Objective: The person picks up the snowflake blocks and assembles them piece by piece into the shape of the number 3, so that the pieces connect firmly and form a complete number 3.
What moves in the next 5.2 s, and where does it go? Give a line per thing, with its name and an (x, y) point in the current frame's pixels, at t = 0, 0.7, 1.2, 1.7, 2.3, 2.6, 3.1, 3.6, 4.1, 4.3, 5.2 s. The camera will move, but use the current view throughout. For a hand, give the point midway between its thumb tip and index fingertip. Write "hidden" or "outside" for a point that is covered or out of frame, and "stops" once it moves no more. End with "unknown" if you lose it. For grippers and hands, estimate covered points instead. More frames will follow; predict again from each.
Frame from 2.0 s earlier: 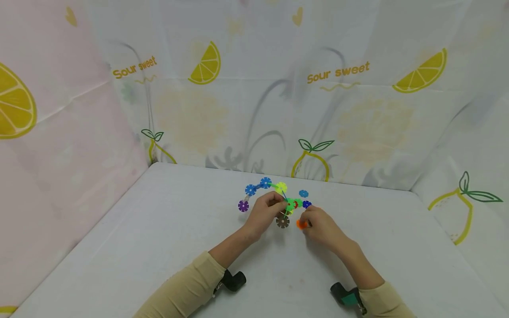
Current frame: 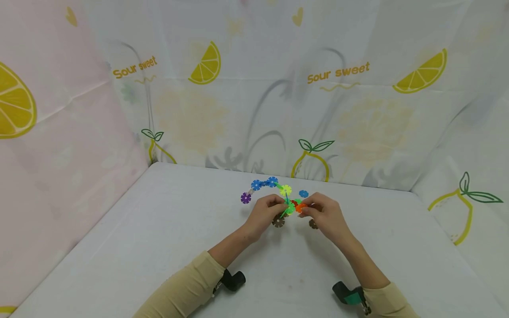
multicolored snowflake block chain: (279, 189) (281, 191) (281, 190) (281, 191) (280, 191) (281, 191) (280, 188) (284, 192) (291, 198) stops
orange snowflake block: (301, 208) (299, 208) (299, 209) (299, 210) (298, 210) (297, 208) (298, 206) (301, 214) (305, 225) (303, 225) (301, 222)
left hand: (283, 206) (284, 208) (284, 209) (283, 210) (284, 209) (284, 208) (283, 206) (287, 212) (291, 221) (289, 219) (286, 215)
right hand: (297, 209) (295, 211) (295, 212) (295, 212) (294, 212) (293, 211) (293, 208) (293, 199) (291, 203) stops

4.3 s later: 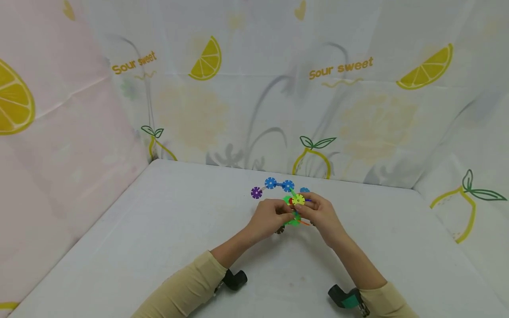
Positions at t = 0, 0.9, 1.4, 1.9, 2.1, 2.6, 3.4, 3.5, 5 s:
multicolored snowflake block chain: (292, 195) (293, 193) (287, 189) (287, 188) (288, 188) (288, 188) (282, 185) stops
orange snowflake block: (305, 223) (302, 220) (301, 211) (301, 210) (302, 210) (302, 210) (297, 203) stops
brown snowflake block: (315, 221) (315, 221) (315, 221) (315, 221) (315, 219) (316, 221) (310, 204) stops
left hand: (290, 217) (287, 212) (286, 207) stops
right hand: (291, 202) (291, 205) (299, 203) (304, 215) (307, 217) (310, 226) (304, 207) (304, 205) (302, 202)

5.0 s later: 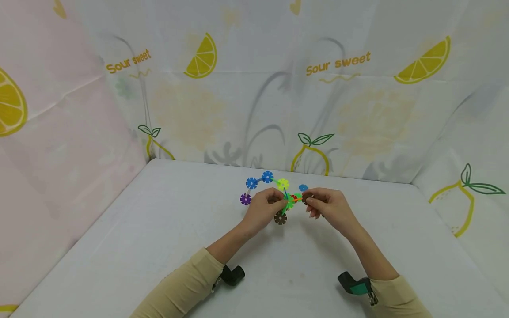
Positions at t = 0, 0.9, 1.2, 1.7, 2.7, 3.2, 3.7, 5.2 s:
multicolored snowflake block chain: (278, 184) (282, 190) (283, 189) (281, 190) (279, 187) (278, 188) (278, 189) (275, 201)

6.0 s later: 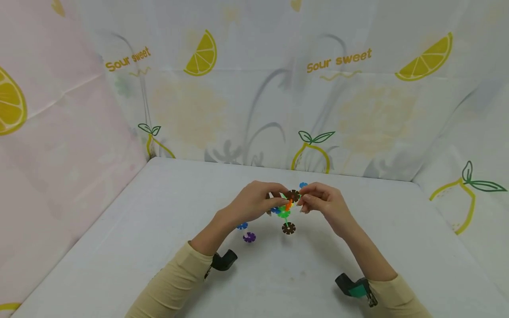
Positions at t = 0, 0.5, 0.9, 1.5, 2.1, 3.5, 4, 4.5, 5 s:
brown snowflake block: (293, 196) (291, 196) (290, 193) (289, 189) (286, 186) (293, 196) stops
brown snowflake block: hidden hidden (329, 211) (332, 213) (315, 204) (306, 192) stops
left hand: (285, 202) (285, 205) (284, 200) (282, 197) (279, 192) (285, 202) (282, 205) stops
right hand: (298, 196) (316, 207) (322, 215) (327, 219) (311, 204) (301, 198) stops

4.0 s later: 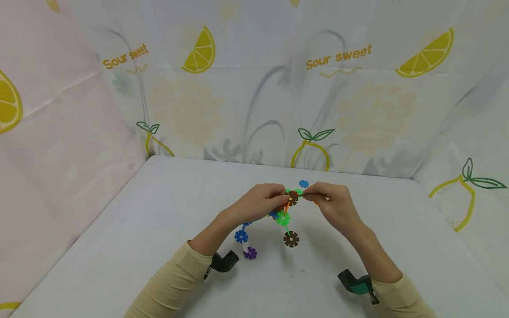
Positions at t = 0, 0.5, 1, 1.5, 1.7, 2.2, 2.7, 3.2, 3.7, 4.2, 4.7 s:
orange snowflake block: hidden hidden hidden hidden hidden hidden (318, 203) (320, 212) (318, 198) (314, 192) (310, 193)
right hand: (299, 198) (299, 198) (298, 197) (296, 199) (296, 198) (306, 195) (313, 207) (315, 215) (311, 199) (309, 190) (304, 191)

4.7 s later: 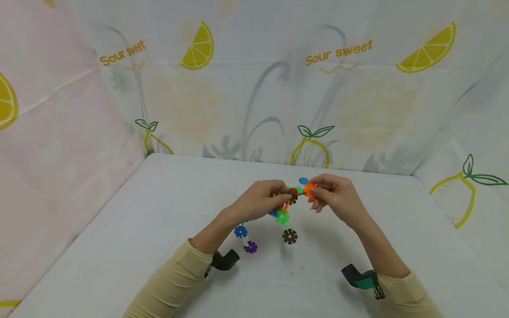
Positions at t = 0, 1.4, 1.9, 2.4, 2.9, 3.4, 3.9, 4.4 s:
multicolored snowflake block chain: (270, 215) (278, 205) (274, 205) (273, 215) (269, 218) stops
orange snowflake block: (286, 207) (291, 195) (292, 192) (288, 202) (282, 203) stops
brown snowflake block: (292, 196) (295, 186) (291, 181) (286, 191) (277, 193) stops
brown snowflake block: (301, 193) (302, 180) (298, 173) (291, 183) (284, 185) (280, 184) stops
orange snowflake block: (310, 191) (310, 175) (304, 166) (297, 175) (289, 177) (284, 175) stops
yellow snowflake block: (288, 199) (288, 199) (288, 199) (288, 199) (288, 199) (288, 199) (289, 205) (297, 207)
left hand: (285, 201) (289, 188) (287, 185) (290, 179) (284, 178) (278, 179) stops
right hand: (304, 189) (305, 173) (301, 164) (298, 172) (290, 177) (287, 195) (287, 206) (292, 211)

